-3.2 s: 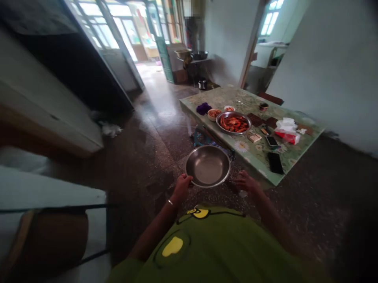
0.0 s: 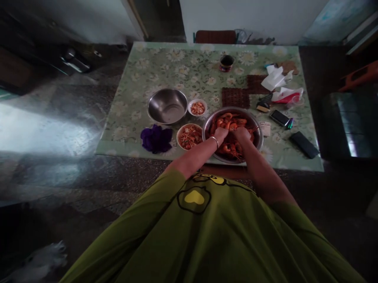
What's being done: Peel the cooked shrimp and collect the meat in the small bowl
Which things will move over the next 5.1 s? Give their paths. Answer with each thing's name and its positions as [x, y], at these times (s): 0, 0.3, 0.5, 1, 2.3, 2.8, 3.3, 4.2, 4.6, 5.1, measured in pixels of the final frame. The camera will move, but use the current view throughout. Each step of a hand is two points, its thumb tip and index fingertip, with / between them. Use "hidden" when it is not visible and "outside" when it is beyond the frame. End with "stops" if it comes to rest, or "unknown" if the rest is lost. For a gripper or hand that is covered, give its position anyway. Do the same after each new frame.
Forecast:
handful of cooked shrimp: hidden [226, 123] [228, 123] [215, 124] [187, 98] [181, 107] [177, 114] stops
right hand: [231, 131]/[235, 133] [231, 130]/[232, 135] [231, 129]/[231, 131] [243, 128]/[242, 129] [211, 99]/[213, 108] [235, 125]/[237, 130] [243, 140]/[242, 140] [239, 122]/[236, 123] [232, 125]/[232, 124] [224, 132]/[224, 134]

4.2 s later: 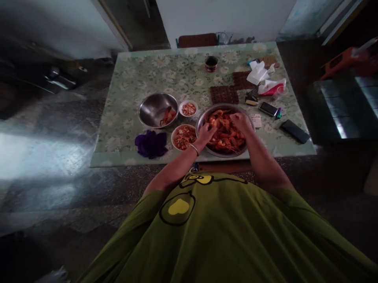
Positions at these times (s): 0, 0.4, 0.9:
right hand: [229, 116]/[227, 119] [224, 120]/[224, 121] [216, 128]/[217, 130]

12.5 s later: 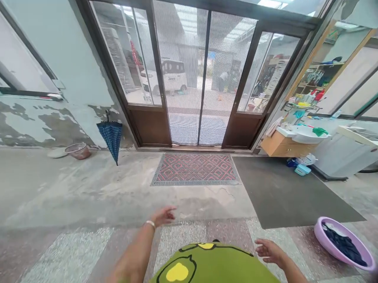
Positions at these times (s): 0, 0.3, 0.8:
left hand: [180, 207]/[178, 211] [191, 152]/[192, 156] [193, 112]/[193, 116]
right hand: [257, 240]/[257, 244] [237, 183]/[237, 187] [211, 130]/[211, 135]

